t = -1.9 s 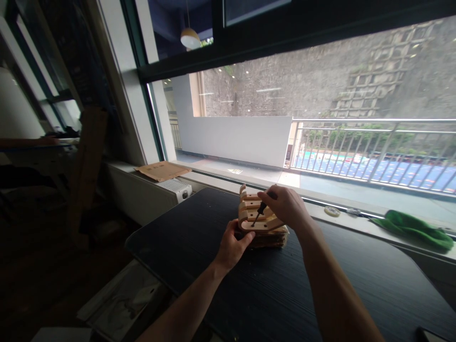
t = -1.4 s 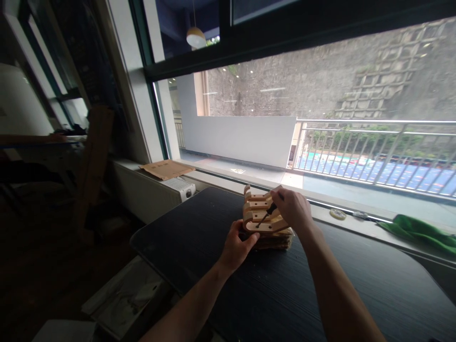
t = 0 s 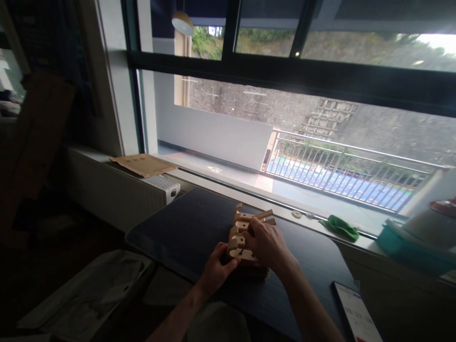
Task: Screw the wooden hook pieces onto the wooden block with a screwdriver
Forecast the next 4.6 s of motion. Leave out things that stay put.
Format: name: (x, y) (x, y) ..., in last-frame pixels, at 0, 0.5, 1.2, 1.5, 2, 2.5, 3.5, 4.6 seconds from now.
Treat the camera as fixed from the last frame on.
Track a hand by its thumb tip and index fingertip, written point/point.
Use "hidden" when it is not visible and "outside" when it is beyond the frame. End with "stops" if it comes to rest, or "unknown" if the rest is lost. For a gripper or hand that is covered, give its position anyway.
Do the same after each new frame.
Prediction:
black-handled screwdriver: (247, 242) (247, 244) (253, 240) (249, 243) (244, 249) (255, 245) (256, 246) (247, 245)
right hand: (247, 232)/(249, 232) (251, 239)/(253, 240) (258, 234)/(258, 236) (251, 236)/(253, 239) (244, 239)/(246, 242) (256, 238)/(258, 241) (257, 239)/(257, 243) (247, 244)/(248, 246)

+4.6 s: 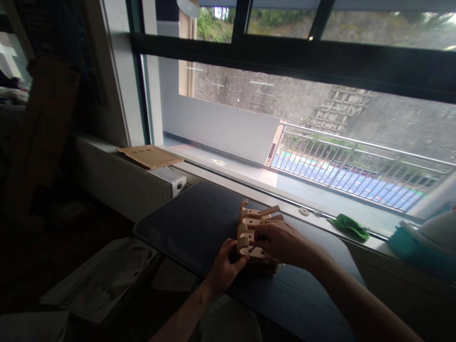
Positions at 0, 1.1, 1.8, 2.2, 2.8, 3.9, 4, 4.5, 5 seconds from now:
black-handled screwdriver: (256, 243) (257, 240) (268, 260) (274, 271) (274, 275) (304, 268) (321, 284) (299, 255) (293, 249)
left hand: (247, 257)/(247, 250) (248, 261)/(248, 253) (247, 261)/(242, 253) (247, 261)/(244, 251) (249, 260)/(246, 251) (249, 270)/(250, 251) (244, 261)/(248, 247) (240, 193)/(236, 197) (245, 214)/(245, 209)
right hand: (258, 242)/(258, 244) (258, 237)/(258, 244) (279, 244)/(271, 235) (281, 284)/(276, 270) (278, 288)/(272, 274) (298, 275)/(290, 269) (312, 284)/(305, 279) (302, 247)/(295, 248) (296, 240)/(287, 241)

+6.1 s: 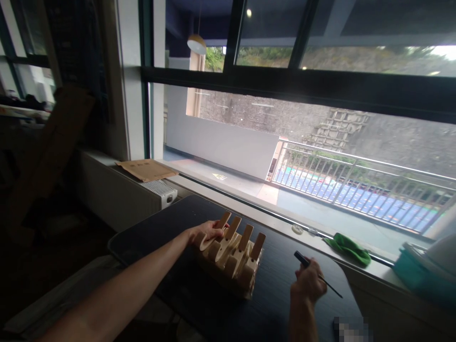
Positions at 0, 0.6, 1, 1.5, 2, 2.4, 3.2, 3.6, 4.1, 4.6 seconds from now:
wooden block with hooks: (229, 257) (228, 258) (230, 257) (231, 258) (231, 261) (229, 258) (225, 267) (226, 264) (230, 263) (239, 269)
black-handled screwdriver: (315, 273) (278, 254) (279, 252) (280, 253) (283, 301) (276, 304) (307, 330) (241, 292) (236, 277) (241, 271)
left hand: (225, 237)/(229, 228) (226, 237)/(230, 229) (226, 238)/(231, 229) (229, 238)/(232, 230) (211, 226)/(215, 224) (247, 301)/(244, 283) (202, 292)/(207, 277) (209, 289)/(211, 273) (210, 285)/(216, 269) (221, 290)/(227, 275)
right hand: (302, 255)/(293, 255) (281, 244)/(274, 250) (281, 243)/(274, 248) (280, 243)/(273, 248) (274, 285)/(273, 291) (270, 292)/(268, 296) (298, 331)/(299, 318) (245, 305)/(241, 285) (233, 279)/(232, 272) (245, 265)/(246, 269)

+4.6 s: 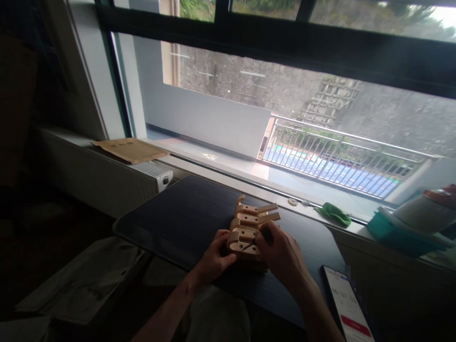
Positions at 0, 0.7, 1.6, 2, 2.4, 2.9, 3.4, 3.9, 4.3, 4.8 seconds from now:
right hand: (260, 234)/(261, 237) (260, 232)/(261, 236) (262, 231)/(262, 235) (263, 231)/(264, 235) (263, 232)/(264, 236) (258, 230)/(260, 234) (252, 234)/(256, 239) (254, 234)/(257, 238) (253, 224)/(256, 227) (258, 227)/(259, 231)

